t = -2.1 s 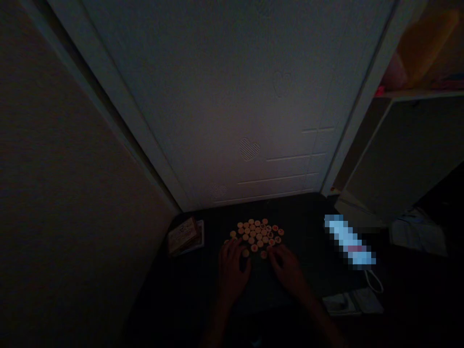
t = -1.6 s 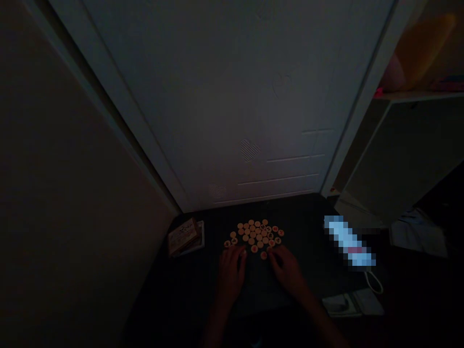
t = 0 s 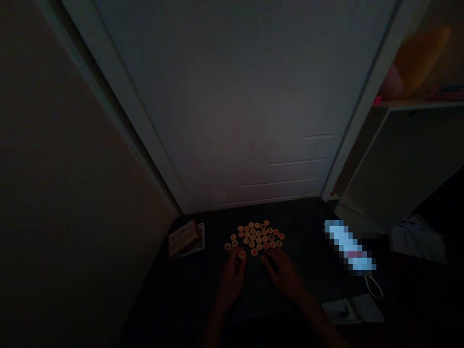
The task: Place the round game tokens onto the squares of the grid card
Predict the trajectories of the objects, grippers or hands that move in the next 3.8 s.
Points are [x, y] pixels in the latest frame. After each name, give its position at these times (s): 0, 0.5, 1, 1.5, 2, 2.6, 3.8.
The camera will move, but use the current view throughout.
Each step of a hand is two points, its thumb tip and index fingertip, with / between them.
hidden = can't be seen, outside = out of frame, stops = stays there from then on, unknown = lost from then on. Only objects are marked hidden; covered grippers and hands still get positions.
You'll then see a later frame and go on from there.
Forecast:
round wooden token: hidden hidden hidden [273, 244] [281, 242] [281, 245] [274, 253]
right hand: [266, 261]/[262, 252] [267, 259]/[261, 254] [271, 261]/[262, 255] [276, 252]/[271, 244] [284, 243]/[279, 242] [281, 244]/[277, 250] [273, 256]/[268, 250]

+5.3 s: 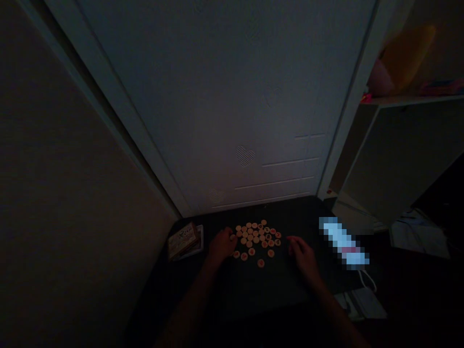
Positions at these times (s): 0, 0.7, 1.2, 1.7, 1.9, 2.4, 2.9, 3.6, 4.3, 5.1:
round wooden token with dark marking: [231, 237] [231, 236] [229, 234] [222, 227] [222, 229] [229, 240] [232, 246] [228, 248] [228, 248] hidden
left hand: [235, 237]/[233, 235] [232, 234]/[230, 235] [232, 235]/[229, 233] [225, 224]/[226, 228] [222, 225]/[228, 229] [228, 233]/[237, 234] [230, 240]/[237, 244] [219, 243]/[220, 243] [223, 242]/[223, 245] [255, 272]/[239, 244]
right hand: [293, 240]/[288, 239] [291, 241]/[287, 240] [292, 240]/[287, 240] [291, 240]/[287, 240] [292, 241]/[287, 240] [292, 240]/[287, 240] [292, 240]/[287, 240] [291, 240]/[287, 240] [290, 241]/[286, 241] [280, 249]/[280, 235]

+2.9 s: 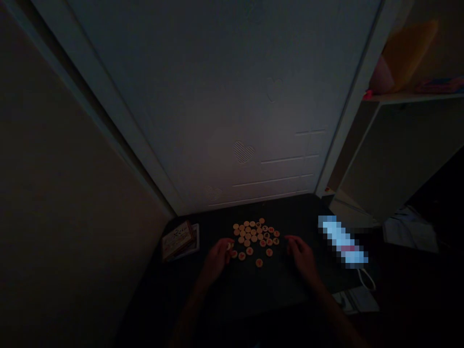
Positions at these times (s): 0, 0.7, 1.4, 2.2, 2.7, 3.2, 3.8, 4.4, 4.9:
round wooden token with dark marking: [262, 221] [262, 221] [262, 221] [262, 221] [262, 221] [261, 221] [270, 220] [276, 223] [280, 223]
left hand: [227, 240]/[234, 243] [216, 243]/[217, 242] [220, 242]/[219, 245] [253, 272]/[236, 243] [245, 252]/[233, 234] [215, 246]/[220, 246] stops
right hand: [291, 239]/[285, 239] [290, 239]/[285, 239] [289, 240]/[284, 240] [278, 249]/[279, 234] [288, 237]/[284, 231] [265, 221]/[262, 218] [270, 221]/[267, 220] [276, 224]/[274, 222] [281, 225]/[277, 221]

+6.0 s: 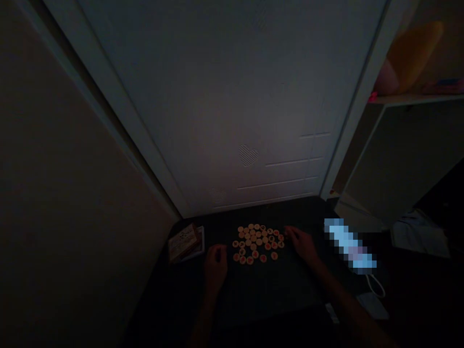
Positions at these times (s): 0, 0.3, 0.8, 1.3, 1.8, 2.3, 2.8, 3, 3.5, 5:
round wooden token with dark marking: [241, 229] [241, 229] [241, 229] [241, 229] [240, 228] [233, 229] [225, 227] [227, 232] [229, 234] [234, 236]
left hand: [224, 247]/[226, 248] [224, 247]/[226, 248] [224, 248]/[227, 248] [225, 247]/[227, 247] [236, 230]/[240, 226] [237, 231]/[237, 227] [224, 227]/[227, 224] [225, 233]/[227, 231] [230, 236]/[228, 231] [234, 239]/[235, 233]

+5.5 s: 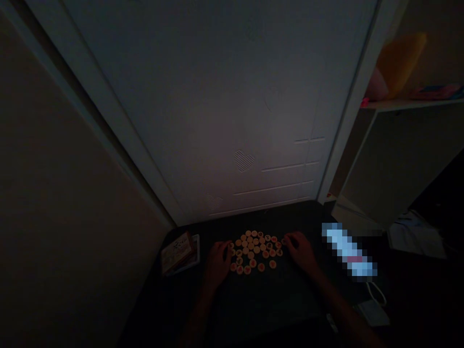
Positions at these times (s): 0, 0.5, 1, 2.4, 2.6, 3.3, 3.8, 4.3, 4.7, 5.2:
round wooden token: [257, 249] [257, 249] [254, 250] [291, 229] [290, 229] [291, 230] [289, 230] [289, 231] [287, 233] [285, 237]
right hand: [287, 238]/[285, 237] [283, 242]/[280, 240] [253, 257]/[251, 256] [291, 230]/[290, 226] [290, 231]/[289, 227] [292, 230]/[290, 226] [291, 231]/[289, 225] [288, 232]/[287, 229] [286, 234]/[284, 231] [283, 236]/[281, 234]

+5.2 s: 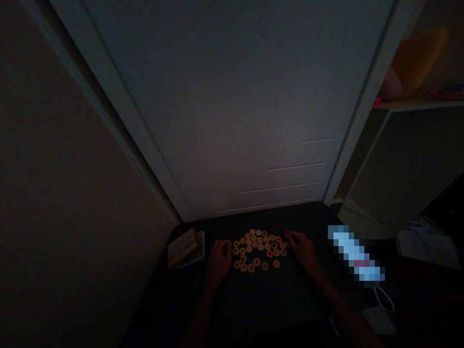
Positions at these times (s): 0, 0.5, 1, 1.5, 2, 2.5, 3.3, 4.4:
round wooden token: [249, 249] [249, 249] [249, 249] [249, 249] [249, 249] [248, 249] [225, 239] [227, 245]
left hand: [230, 244]/[232, 245] [231, 244]/[232, 245] [236, 247]/[235, 246] [235, 250]/[234, 249] [247, 254]/[244, 246] [252, 254]/[250, 247] [226, 240]/[225, 236] [229, 244]/[228, 242]
right hand: [288, 236]/[286, 234] [290, 235]/[287, 234] [299, 242]/[295, 240] [295, 258]/[295, 259] [296, 259]/[294, 262] [295, 259]/[293, 261] [296, 259]/[293, 261] [290, 246]/[289, 249]

